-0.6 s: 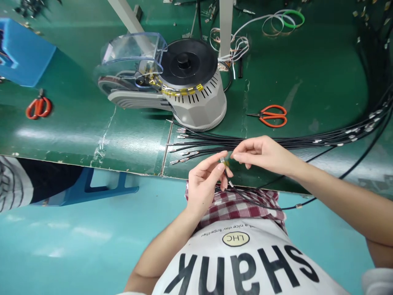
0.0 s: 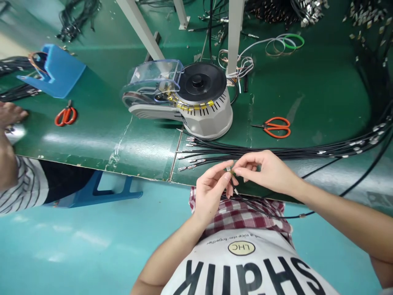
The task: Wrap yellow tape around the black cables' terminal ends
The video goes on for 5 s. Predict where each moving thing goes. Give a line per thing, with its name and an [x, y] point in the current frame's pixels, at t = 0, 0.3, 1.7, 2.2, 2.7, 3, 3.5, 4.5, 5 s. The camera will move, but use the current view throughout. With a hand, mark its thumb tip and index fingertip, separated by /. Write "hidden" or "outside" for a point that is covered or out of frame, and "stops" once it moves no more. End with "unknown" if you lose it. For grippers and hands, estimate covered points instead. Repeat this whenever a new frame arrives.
black cable with metal terminal: [302, 216] [298, 213] [297, 213] [299, 217] [303, 219] [294, 224] [304, 228] [295, 237] [300, 230]
left hand: [232, 176]/[232, 163] [237, 179]/[228, 180] [240, 182]/[233, 181] [241, 183]/[236, 187] [238, 182]/[237, 185] [226, 190]/[233, 191] [221, 204]/[207, 212] [225, 189]/[226, 193] [226, 181]/[239, 187]
right hand: [236, 172]/[235, 176] [234, 172]/[233, 174] [231, 177]/[234, 176] [233, 178]/[233, 175] [232, 175]/[232, 175] [237, 162]/[236, 160] [237, 159]/[238, 157] [241, 162]/[236, 159] [223, 174]/[225, 177]

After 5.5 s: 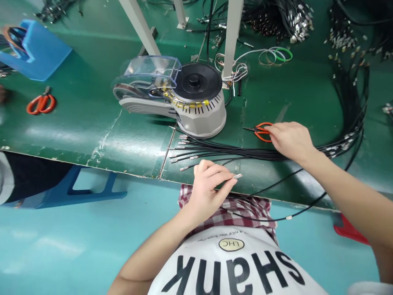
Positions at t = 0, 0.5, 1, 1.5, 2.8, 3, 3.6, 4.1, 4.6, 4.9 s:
orange-handled scissors: [263, 132] [270, 177] [272, 185] [273, 188] [270, 194] [270, 195] [270, 195] [268, 195] [270, 196] [271, 198]
left hand: [235, 181]/[237, 181] [239, 183]/[242, 181] [241, 187]/[243, 187] [242, 190]/[245, 189] [243, 196]/[244, 195] [242, 197]/[244, 196] [243, 197]/[243, 197] [243, 199]/[243, 199] stops
right hand: [273, 133]/[267, 128] [263, 188]/[273, 177] [266, 191]/[285, 182] [267, 194]/[285, 187] [264, 203]/[282, 194] [264, 207]/[284, 195] [264, 202]/[283, 194] [262, 204]/[281, 195] [264, 197]/[282, 196] [265, 199]/[283, 197]

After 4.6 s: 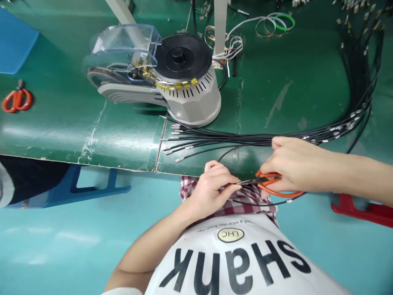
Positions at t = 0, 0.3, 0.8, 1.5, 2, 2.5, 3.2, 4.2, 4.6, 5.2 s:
black cable with metal terminal: [289, 201] [289, 200] [290, 199] [293, 198] [294, 201] [288, 199] [286, 198] [274, 200] [286, 199] [286, 208]
orange-handled scissors: [271, 182] [272, 184] [272, 183] [268, 184] [274, 119] [285, 172] [285, 182] [283, 188] [277, 156] [270, 117]
left hand: [242, 186]/[242, 187] [243, 188]/[244, 188] [244, 189]/[244, 189] [244, 189]/[245, 186] [231, 181]/[232, 171] [240, 179]/[245, 177] [244, 184]/[249, 184] [240, 184]/[246, 185] [234, 181]/[238, 177] [206, 162]/[214, 165]
right hand: [265, 183]/[284, 182] [265, 186]/[285, 182] [265, 191]/[287, 183] [262, 182]/[283, 181] [265, 122]/[279, 126] [279, 174]/[303, 171] [285, 180]/[309, 179] [283, 185]/[303, 187] unknown

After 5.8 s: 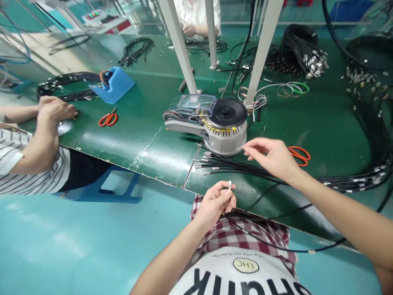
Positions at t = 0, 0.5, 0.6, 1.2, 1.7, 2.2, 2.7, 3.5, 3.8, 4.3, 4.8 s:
black cable with metal terminal: [311, 252] [304, 246] [303, 244] [303, 240] [302, 240] [289, 225] [283, 218] stops
small piece of yellow tape: hidden hidden hidden hidden [233, 132] [236, 167] [234, 187] stops
left hand: [232, 190]/[234, 192] [231, 188]/[227, 192] [231, 188]/[227, 192] [232, 188]/[228, 192] [232, 188]/[229, 192] [231, 184]/[230, 185] [234, 189]/[233, 182] [236, 191]/[235, 184] stops
right hand: [244, 152]/[242, 153] [231, 123]/[230, 135] [232, 129]/[233, 135] [241, 115]/[233, 134] [232, 131]/[234, 135] [236, 170]/[237, 171] [235, 188]/[238, 191] [236, 190]/[238, 193] stops

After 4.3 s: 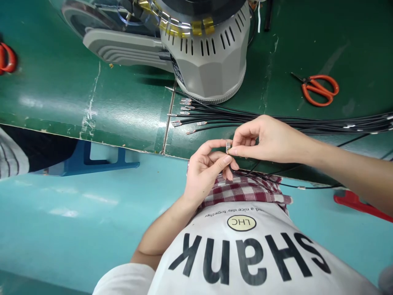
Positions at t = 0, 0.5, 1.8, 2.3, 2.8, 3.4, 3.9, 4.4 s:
black cable with metal terminal: [302, 188] [304, 188] [293, 186] [291, 187] [291, 189] stops
left hand: [232, 157]/[231, 144] [230, 152]/[230, 146] [224, 149]/[223, 143] [227, 154]/[222, 157] [228, 157]/[223, 161] [229, 158]/[225, 164] stops
right hand: [232, 153]/[238, 158] [232, 154]/[237, 159] [229, 149]/[227, 151] [230, 147]/[227, 149] [226, 154]/[229, 154] [225, 156]/[229, 155] stops

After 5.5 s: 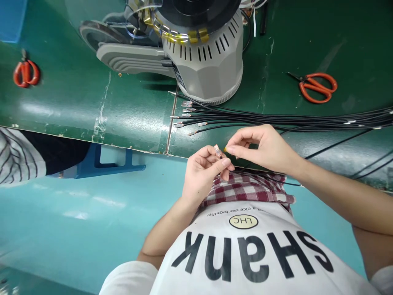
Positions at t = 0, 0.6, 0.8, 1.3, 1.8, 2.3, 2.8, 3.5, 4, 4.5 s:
left hand: [231, 159]/[221, 160] [233, 160]/[223, 164] [232, 159]/[224, 164] [232, 159]/[224, 163] [226, 156]/[226, 165] [223, 152]/[228, 163] [231, 159]/[222, 160] [232, 155]/[228, 159] [234, 156]/[231, 163] [237, 157]/[230, 161]
right hand: [227, 152]/[227, 155] [224, 160]/[228, 158] [225, 159]/[229, 159] [226, 156]/[229, 158] [227, 155]/[230, 160] stops

